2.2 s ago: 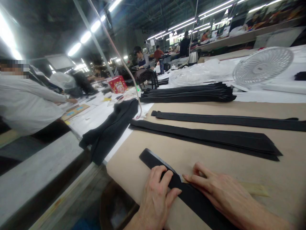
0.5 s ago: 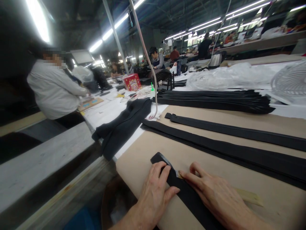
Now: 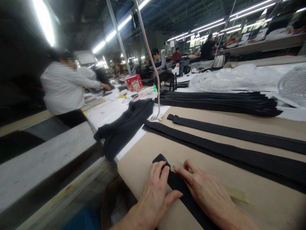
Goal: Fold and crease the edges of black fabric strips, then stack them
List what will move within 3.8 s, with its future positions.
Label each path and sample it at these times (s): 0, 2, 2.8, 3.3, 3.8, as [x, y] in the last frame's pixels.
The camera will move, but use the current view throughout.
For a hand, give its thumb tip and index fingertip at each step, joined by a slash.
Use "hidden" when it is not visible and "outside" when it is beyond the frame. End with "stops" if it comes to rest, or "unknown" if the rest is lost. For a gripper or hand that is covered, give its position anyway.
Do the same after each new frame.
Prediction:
black fabric strip with folded edge: [190, 203] [237, 141] [219, 133] [238, 133] [238, 133]
flat wooden creasing tool: [213, 184] hidden outside hidden hidden
left hand: [178, 194]/[172, 169] [197, 128]/[200, 126] unknown
right hand: [187, 177]/[174, 170] outside outside unknown

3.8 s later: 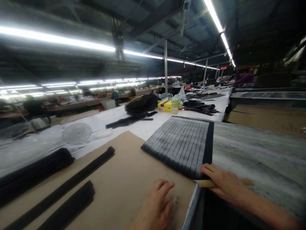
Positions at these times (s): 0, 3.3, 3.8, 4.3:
flat wooden creasing tool: [224, 183] hidden hidden [118, 200]
black fabric strip: [52, 221] [52, 221] outside outside

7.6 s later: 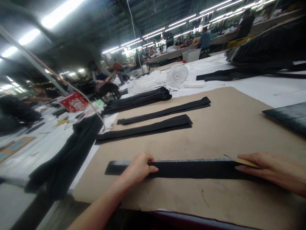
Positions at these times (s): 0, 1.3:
black fabric strip: [184, 170] [171, 170]

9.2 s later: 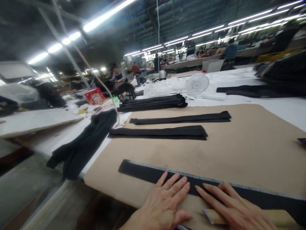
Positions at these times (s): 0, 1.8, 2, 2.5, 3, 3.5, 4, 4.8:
flat wooden creasing tool: [249, 217] outside outside outside outside outside outside outside
black fabric strip: [202, 186] [193, 193] [185, 190] [205, 195] [207, 197] [202, 195] [190, 192] [186, 191]
left hand: [184, 215]/[188, 184] [174, 182]/[180, 176] [240, 206]/[246, 200] [254, 205]/[262, 204] [254, 205]/[269, 209] [272, 227]/outside outside/[285, 229] [266, 229]/[282, 220]
right hand: [226, 211]/[199, 191] outside/[265, 217] outside/[283, 208] [296, 220]/[289, 213] [299, 222]/[292, 214] outside outside outside

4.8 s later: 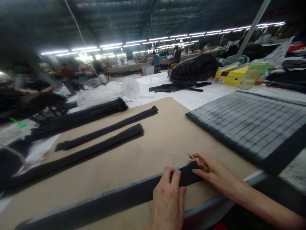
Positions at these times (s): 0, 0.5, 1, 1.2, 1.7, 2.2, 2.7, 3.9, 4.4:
flat wooden creasing tool: [199, 162] [199, 164] [199, 164] [197, 174] [199, 162] [202, 167] [201, 166] [204, 163] [193, 158]
black fabric strip: [127, 198] [121, 201] [119, 202] [120, 201] [117, 205] [121, 201] [123, 201] [136, 194] [142, 189]
left hand: [176, 186]/[181, 173] [164, 194]/[169, 181] [164, 194]/[169, 180] [164, 194]/[169, 183] [161, 189]/[169, 179] [163, 191]/[178, 178] [164, 197]/[181, 178] [172, 174]/[176, 170] [172, 171]/[175, 167]
right hand: [195, 169]/[191, 161] [189, 170]/[195, 173] [189, 171]/[192, 174] [188, 184]/[185, 182] [189, 167]/[193, 171] [193, 167]/[201, 172] [191, 167]/[201, 172] [191, 167]/[182, 162] [188, 169]/[183, 162]

